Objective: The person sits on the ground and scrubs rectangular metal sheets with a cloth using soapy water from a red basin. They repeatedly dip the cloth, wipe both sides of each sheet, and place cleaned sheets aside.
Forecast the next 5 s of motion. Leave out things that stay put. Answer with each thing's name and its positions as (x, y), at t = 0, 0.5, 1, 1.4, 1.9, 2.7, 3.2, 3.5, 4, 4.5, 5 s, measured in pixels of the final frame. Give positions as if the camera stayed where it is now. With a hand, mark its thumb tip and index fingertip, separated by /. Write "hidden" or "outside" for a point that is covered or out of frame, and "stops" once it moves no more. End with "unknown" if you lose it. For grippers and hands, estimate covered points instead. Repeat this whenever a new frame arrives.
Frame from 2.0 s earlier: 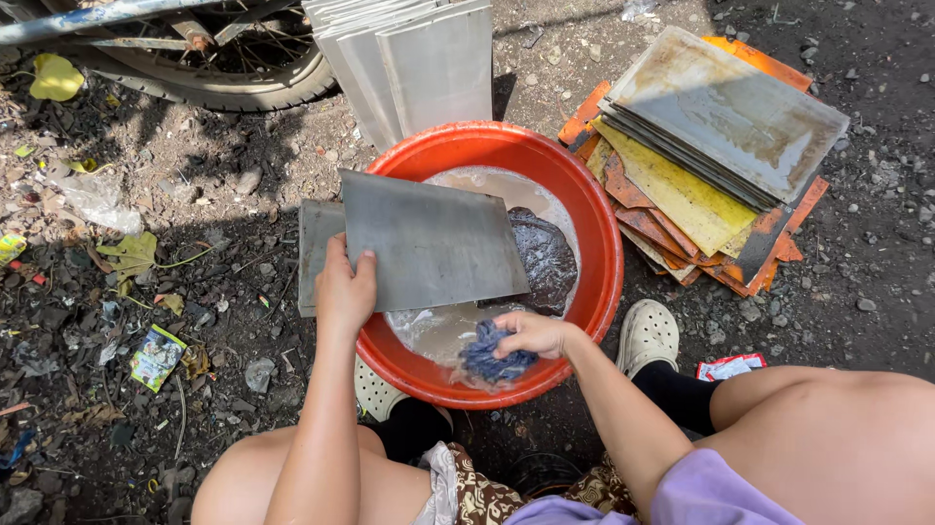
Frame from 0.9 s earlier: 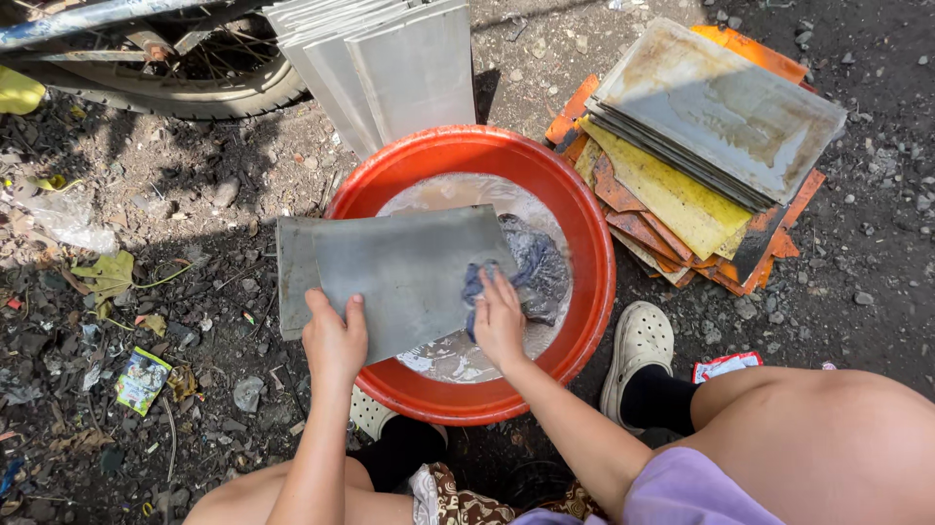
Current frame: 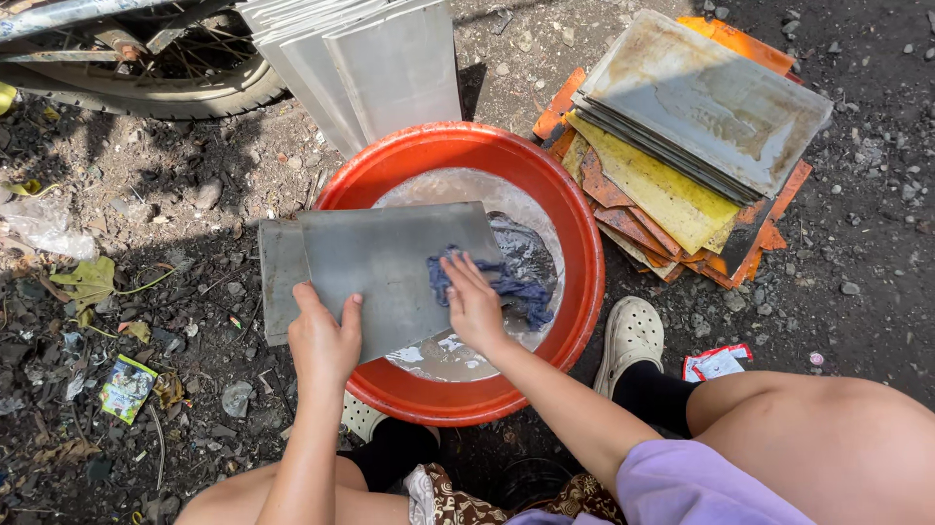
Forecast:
gray rectangular metal sheet: (397, 277) (412, 272) (403, 270) (397, 281) (408, 266) (463, 253) (413, 298) (387, 313) (403, 276) (424, 274) (420, 288)
blue cloth: (482, 283) (489, 231) (477, 215) (496, 281) (497, 273) (504, 332) (507, 363) (521, 351) (584, 295) (495, 248) (505, 276)
left hand: (356, 294)/(316, 286) (362, 293)/(323, 284) (358, 293)/(321, 291) (356, 297)/(324, 301) (360, 293)/(328, 292) (388, 308)/(375, 297) (290, 271)/(291, 246) (306, 303)/(276, 267) (302, 300)/(268, 256) (374, 288)/(347, 250) (382, 298)/(363, 268)
right hand: (454, 287)/(445, 256) (476, 215)/(471, 189) (467, 215)/(459, 188) (458, 279)/(453, 254) (513, 302)/(495, 274) (512, 353)/(488, 344) (529, 365)/(503, 356) (544, 350)/(519, 339) (603, 294)/(575, 275) (527, 268)/(501, 227) (492, 282)/(493, 257)

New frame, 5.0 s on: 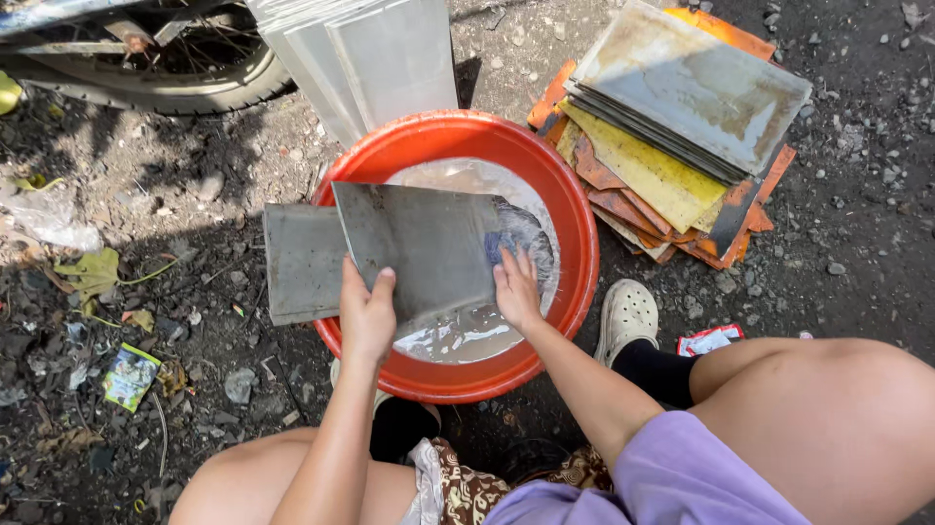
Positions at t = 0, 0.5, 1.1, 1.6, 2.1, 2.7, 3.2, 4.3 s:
blue cloth: (501, 248) (469, 258) (412, 188) (429, 204) (487, 248) (475, 243) (504, 238) (443, 227)
left hand: (385, 259)/(366, 232) (374, 258)/(356, 231) (391, 261)/(374, 230) (384, 255)/(369, 231) (376, 260)/(360, 239) (373, 254)/(354, 228) (339, 249)/(348, 245) (340, 213)/(352, 214)
right hand: (489, 253)/(489, 230) (468, 277)/(458, 259) (428, 211)/(426, 190) (436, 219)/(433, 200) (482, 267)/(477, 247) (469, 247)/(473, 239) (500, 244)/(503, 235) (451, 222)/(452, 211)

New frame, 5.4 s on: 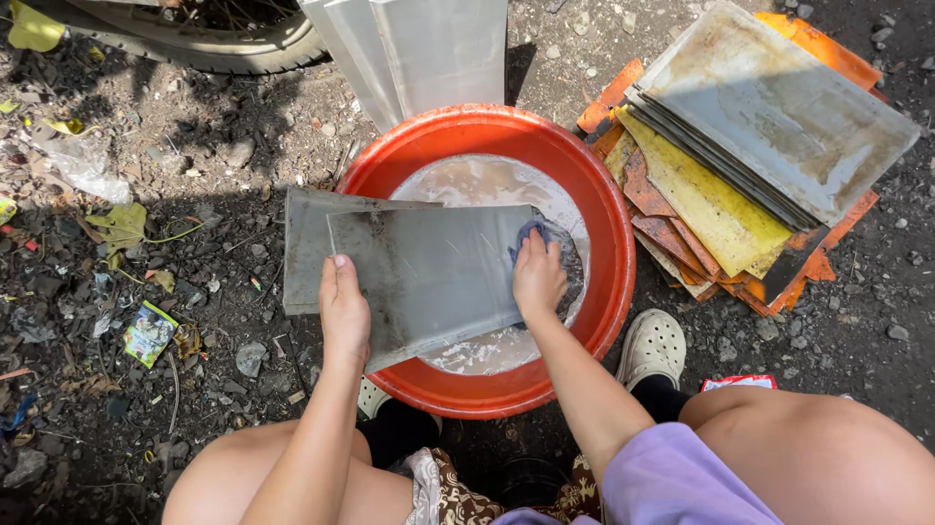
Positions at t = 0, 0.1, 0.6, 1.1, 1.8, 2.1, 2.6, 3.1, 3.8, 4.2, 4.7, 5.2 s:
gray rectangular metal sheet: (434, 280) (434, 278) (432, 279) (448, 274) (448, 276) (434, 280) (434, 273) (434, 274) (435, 272) (452, 260) (502, 265) (520, 261)
blue cloth: (539, 239) (503, 248) (525, 252) (396, 203) (421, 214) (481, 228) (417, 277) (503, 341) (497, 368) (428, 334) (429, 219) (441, 222)
left hand: (341, 255)/(351, 258) (335, 259)/(341, 249) (339, 260)/(342, 247) (357, 250)/(380, 242) (355, 241)/(377, 243) (353, 245)/(376, 243) (340, 254)/(362, 255) (337, 252)/(358, 257) (341, 252)/(360, 243) (358, 258)/(376, 239) (413, 237)/(425, 215) (441, 264)/(431, 226)
right hand: (519, 238)/(525, 226) (495, 252)/(500, 239) (506, 241)/(509, 231) (402, 206)/(402, 189) (430, 206)/(431, 186) (474, 199)/(472, 184) (428, 296)/(426, 278) (510, 365)/(494, 353) (516, 369)/(492, 362) (474, 353)/(441, 341) (442, 231)/(443, 205) (443, 239)/(451, 211)

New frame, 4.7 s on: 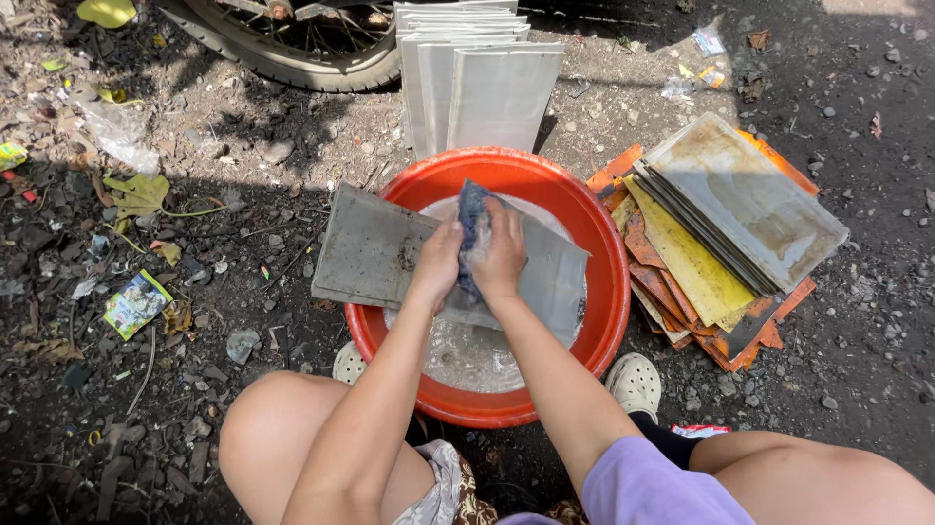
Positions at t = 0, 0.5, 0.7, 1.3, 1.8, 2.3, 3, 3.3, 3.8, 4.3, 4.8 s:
gray rectangular metal sheet: (522, 274) (538, 272) (509, 267) (525, 218) (495, 251) (463, 272) (451, 283) (440, 278) (460, 277) (448, 281) (447, 293)
blue cloth: (472, 222) (482, 225) (488, 213) (594, 206) (583, 297) (491, 261) (456, 272) (520, 253) (429, 237) (526, 293) (525, 329)
left hand: (454, 236)/(463, 222) (472, 263)/(470, 230) (459, 246)/(460, 211) (412, 244)/(383, 226) (434, 259)/(432, 253) (434, 277)/(417, 251) (404, 289)/(386, 262) (407, 287)/(389, 261) (416, 289)/(394, 264) (414, 290)/(398, 265) (410, 298)/(392, 278)
right hand: (480, 234)/(486, 213) (481, 240)/(492, 219) (476, 230)/(507, 178) (604, 191)/(647, 159) (613, 275)/(625, 267) (507, 258)/(511, 234) (451, 285)/(449, 270) (511, 248)/(509, 236) (430, 257)/(426, 242) (523, 298)/(520, 286) (525, 347)/(520, 325)

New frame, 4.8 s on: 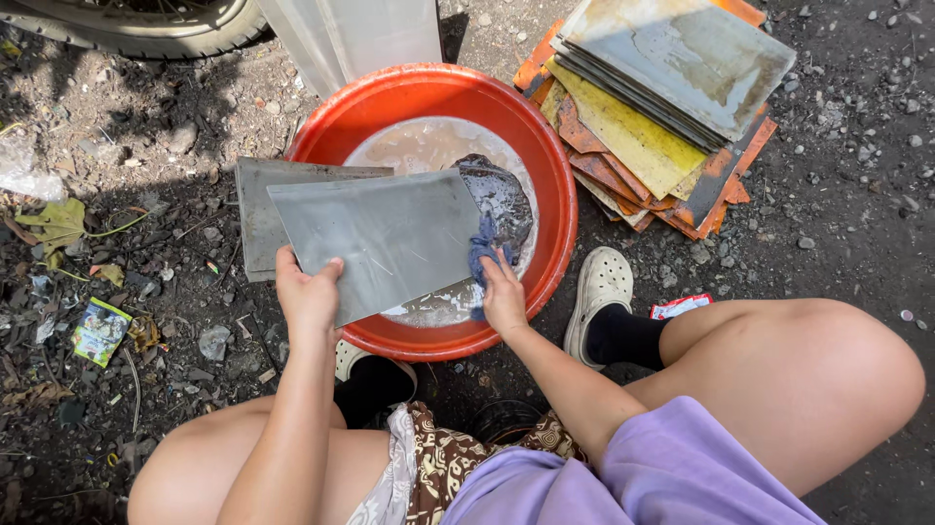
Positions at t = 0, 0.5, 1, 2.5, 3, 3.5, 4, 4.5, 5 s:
gray rectangular metal sheet: (380, 241) (385, 242) (380, 225) (381, 232) (375, 234) (407, 204) (434, 178) (456, 183) (423, 190)
blue cloth: (484, 255) (479, 271) (420, 203) (407, 162) (479, 241) (462, 178) (426, 97) (434, 108) (490, 155)
left hand: (339, 257)/(314, 240) (339, 250)/(317, 226) (323, 217)/(329, 211) (335, 244)/(311, 218) (323, 248)/(303, 225) (368, 221)/(350, 179) (397, 215)/(386, 170) (411, 235)/(403, 194) (379, 218)/(360, 184)
right hand: (488, 273)/(478, 252) (490, 255)/(481, 240) (456, 189)/(446, 159) (416, 159)/(413, 150) (471, 237)/(473, 231) (446, 166)/(453, 160) (438, 96)/(435, 97) (449, 93)/(449, 119) (487, 152)/(491, 154)

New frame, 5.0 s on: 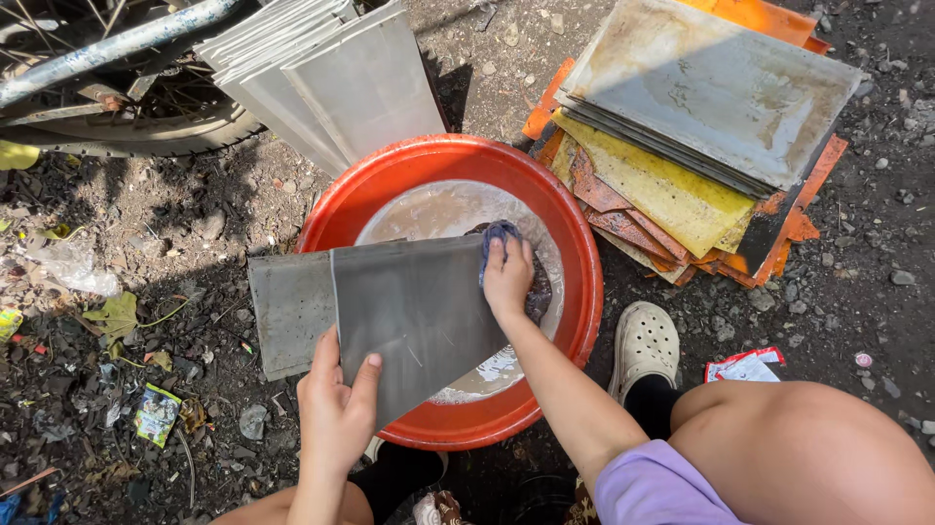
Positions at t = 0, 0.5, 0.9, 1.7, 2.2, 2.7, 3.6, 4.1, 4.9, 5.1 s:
gray rectangular metal sheet: (416, 321) (369, 343) (381, 354) (387, 344) (382, 342) (381, 338) (399, 346) (418, 329) (475, 341) (458, 367)
blue cloth: (500, 242) (414, 296) (353, 356) (490, 312) (452, 267) (406, 256) (426, 256) (491, 235) (378, 278) (317, 317)
left hand: (371, 361)/(352, 325) (314, 366)/(295, 335) (324, 372)/(306, 347) (329, 364)/(314, 338) (328, 361)/(309, 329) (337, 357)/(309, 323) (353, 372)/(324, 337) (352, 374)/(333, 341) (411, 336)/(390, 307) (431, 295)/(425, 276)
right hand: (495, 241)/(501, 239) (415, 316)/(414, 301) (377, 387)/(372, 370) (479, 315)/(483, 294) (441, 268)/(439, 254) (390, 233)/(395, 234) (423, 233)/(426, 236) (490, 208)/(491, 213) (358, 289)/(395, 278) (305, 308)/(344, 291)

